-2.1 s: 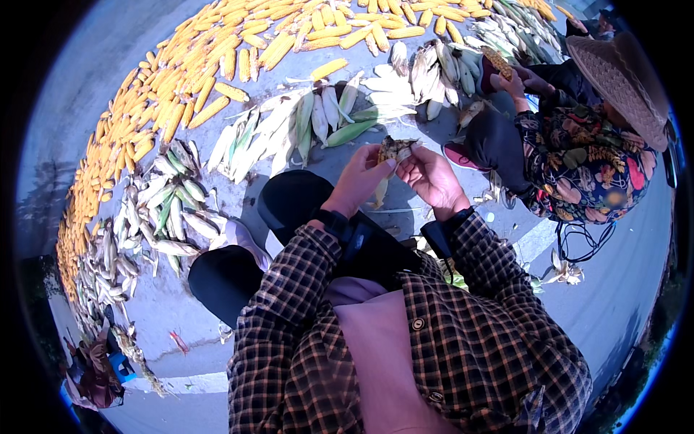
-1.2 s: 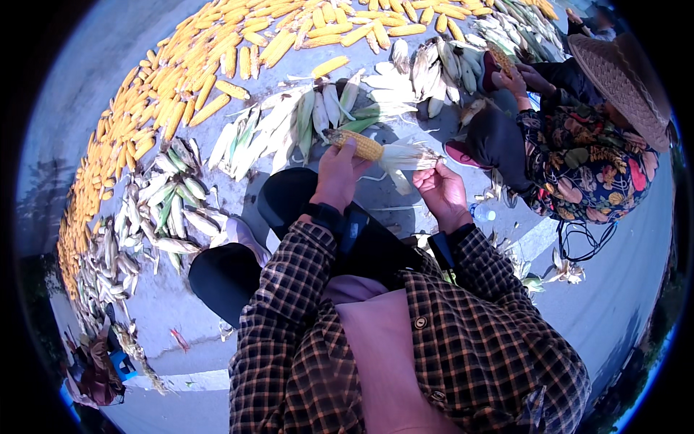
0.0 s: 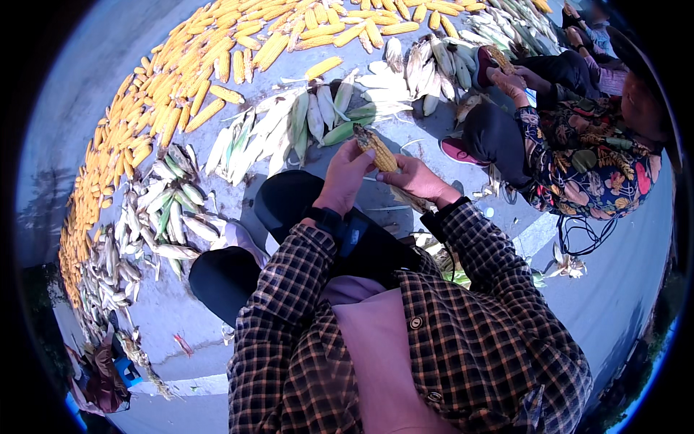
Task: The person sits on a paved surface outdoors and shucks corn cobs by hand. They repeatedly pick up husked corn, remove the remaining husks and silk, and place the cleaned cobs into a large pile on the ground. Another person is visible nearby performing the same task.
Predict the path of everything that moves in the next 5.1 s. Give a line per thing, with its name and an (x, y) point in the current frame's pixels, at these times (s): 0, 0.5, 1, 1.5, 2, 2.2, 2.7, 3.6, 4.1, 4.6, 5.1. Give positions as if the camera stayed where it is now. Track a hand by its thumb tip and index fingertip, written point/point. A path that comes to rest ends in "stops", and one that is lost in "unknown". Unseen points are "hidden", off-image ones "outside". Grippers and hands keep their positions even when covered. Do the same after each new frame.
short yellow corn cob: (376, 150) (358, 144) (362, 151) (365, 156) (363, 158) (364, 160) (369, 164) (368, 157) (374, 158) (382, 154) (399, 177)
pale corn husk: (410, 195) hidden hidden hidden hidden hidden hidden (422, 154) (444, 254) hidden hidden
left hand: (371, 149)/(374, 141) (367, 143)/(366, 144) (371, 138)/(365, 142) (373, 144)/(368, 147) (374, 147)/(368, 150) (374, 151)/(369, 149) (383, 163)/(375, 158) (370, 152)/(372, 146) (375, 158)/(382, 146) (389, 171)/(380, 140) (379, 164)/(365, 140)
right hand: (380, 179)/(379, 168) (360, 171)/(364, 162) (365, 180)/(370, 173) (368, 185)/(375, 175) (366, 188)/(376, 180) (367, 191)/(378, 183) (373, 207)/(385, 197) (417, 169)/(424, 165) (442, 263)/(446, 248) (393, 169)/(386, 166) (402, 172)/(396, 180)

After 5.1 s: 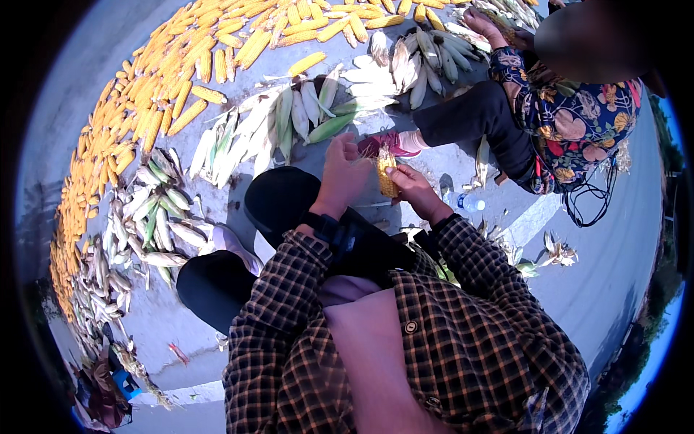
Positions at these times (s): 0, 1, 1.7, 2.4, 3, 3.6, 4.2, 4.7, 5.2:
short yellow corn cob: (387, 174) (383, 192) (367, 192) (365, 189) (362, 187) (378, 184) (371, 200) (359, 162) (384, 187)
left hand: (366, 161)/(351, 137) (307, 113)/(318, 112) (297, 121)/(312, 125) (301, 125)/(318, 129) (312, 123)/(327, 124) (297, 130)/(315, 132) (289, 139)/(305, 139) (296, 137)/(308, 135) (303, 133)/(315, 131)
right hand: (391, 168)/(384, 176) (381, 195)/(387, 192) (367, 193)/(369, 189) (366, 187)/(366, 183) (361, 188)/(369, 186) (377, 185)/(383, 184) (381, 205)/(377, 197) (360, 167)/(363, 158) (417, 234)/(421, 228)

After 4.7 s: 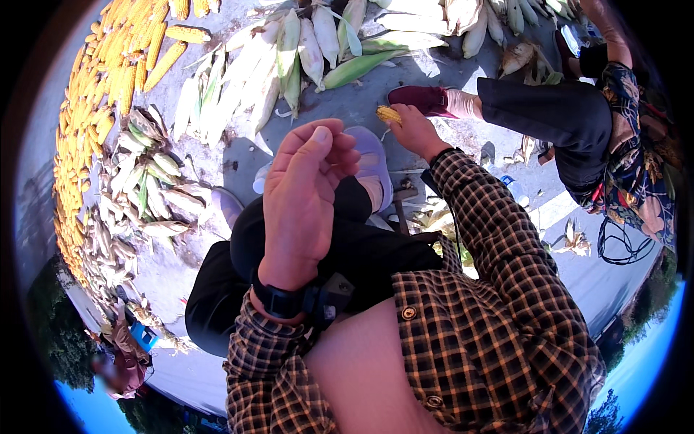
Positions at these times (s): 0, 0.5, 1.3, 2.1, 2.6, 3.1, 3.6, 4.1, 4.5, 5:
short yellow corn cob: (389, 115) (417, 148) (451, 193) (454, 187) (456, 185) (461, 183) (468, 179) (408, 149) (406, 141) (402, 149)
thin pale stick: (408, 170) (408, 170) (427, 188) (444, 181) hidden hidden hidden hidden hidden hidden
left hand: (317, 134)/(336, 124) (329, 130)/(349, 119) (355, 130)/(370, 119) (381, 124)/(396, 117) (362, 121)/(371, 116) (395, 135)/(398, 156) (463, 203)/(454, 180) (421, 173)/(399, 141) (421, 166)/(392, 141) (411, 173)/(385, 150)
right hand: (390, 122)/(394, 109) (447, 204)/(451, 195) (452, 199)/(457, 192) (453, 194)/(458, 185) (446, 232)/(449, 225) (456, 239)/(459, 230) (480, 194)/(470, 168) (439, 183)/(429, 146) (432, 160)/(430, 137) (430, 157)/(424, 155)

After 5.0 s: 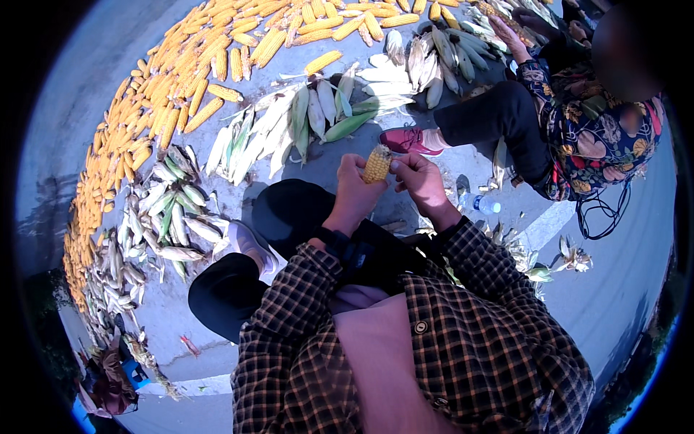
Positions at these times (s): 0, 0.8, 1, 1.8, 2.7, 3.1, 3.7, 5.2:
left hand: (385, 182)/(364, 167) (382, 173)/(372, 168) (382, 173)/(375, 167) (385, 181)/(380, 170) (382, 176)/(381, 165) (382, 176)/(382, 165) (384, 180)/(381, 165) (374, 172)/(376, 159)

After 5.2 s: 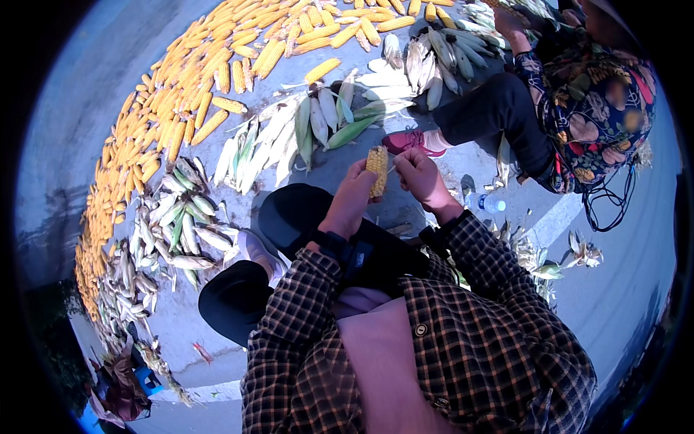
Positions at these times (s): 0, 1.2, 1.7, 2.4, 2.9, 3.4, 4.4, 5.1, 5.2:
short yellow corn cob: (376, 170) (366, 167) (362, 165) (365, 164) (360, 162) (363, 163) (373, 165) stops
left hand: (373, 174)/(375, 161) (360, 168)/(366, 158) (356, 166)/(362, 160) (362, 166)/(365, 158) (358, 163)/(356, 156) (359, 166)/(364, 154) (387, 173)/(371, 161) (381, 175)/(371, 158) (382, 176)/(372, 158)
right hand: (396, 157)/(397, 164) (387, 174)/(382, 167) (390, 180)/(392, 184) (381, 188)/(384, 190) (370, 194)/(371, 193) (382, 175)/(377, 173) (385, 165)/(386, 161) (394, 159)/(392, 149) (391, 158)/(388, 149)

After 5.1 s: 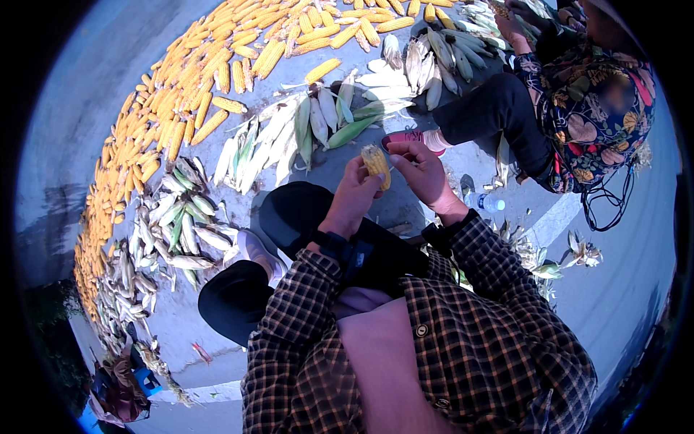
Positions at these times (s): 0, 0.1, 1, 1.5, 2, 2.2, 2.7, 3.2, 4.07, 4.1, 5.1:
left hand: (381, 174)/(371, 158) (382, 175)/(372, 158) (353, 166)/(369, 154) (363, 173)/(373, 156) (355, 169)/(369, 157) (354, 165)/(368, 157) (369, 165)/(368, 155) (352, 155)/(368, 155) (359, 159)/(373, 153) stops
right hand: (394, 158)/(392, 148) (391, 157)/(388, 148) (392, 161)/(391, 157) (387, 159)/(384, 161) (392, 160)/(393, 167) (398, 166)/(400, 163) (386, 152)/(386, 156) (391, 156)/(390, 152) (385, 153)/(386, 158) (385, 153)/(386, 158) (387, 148)/(388, 152)

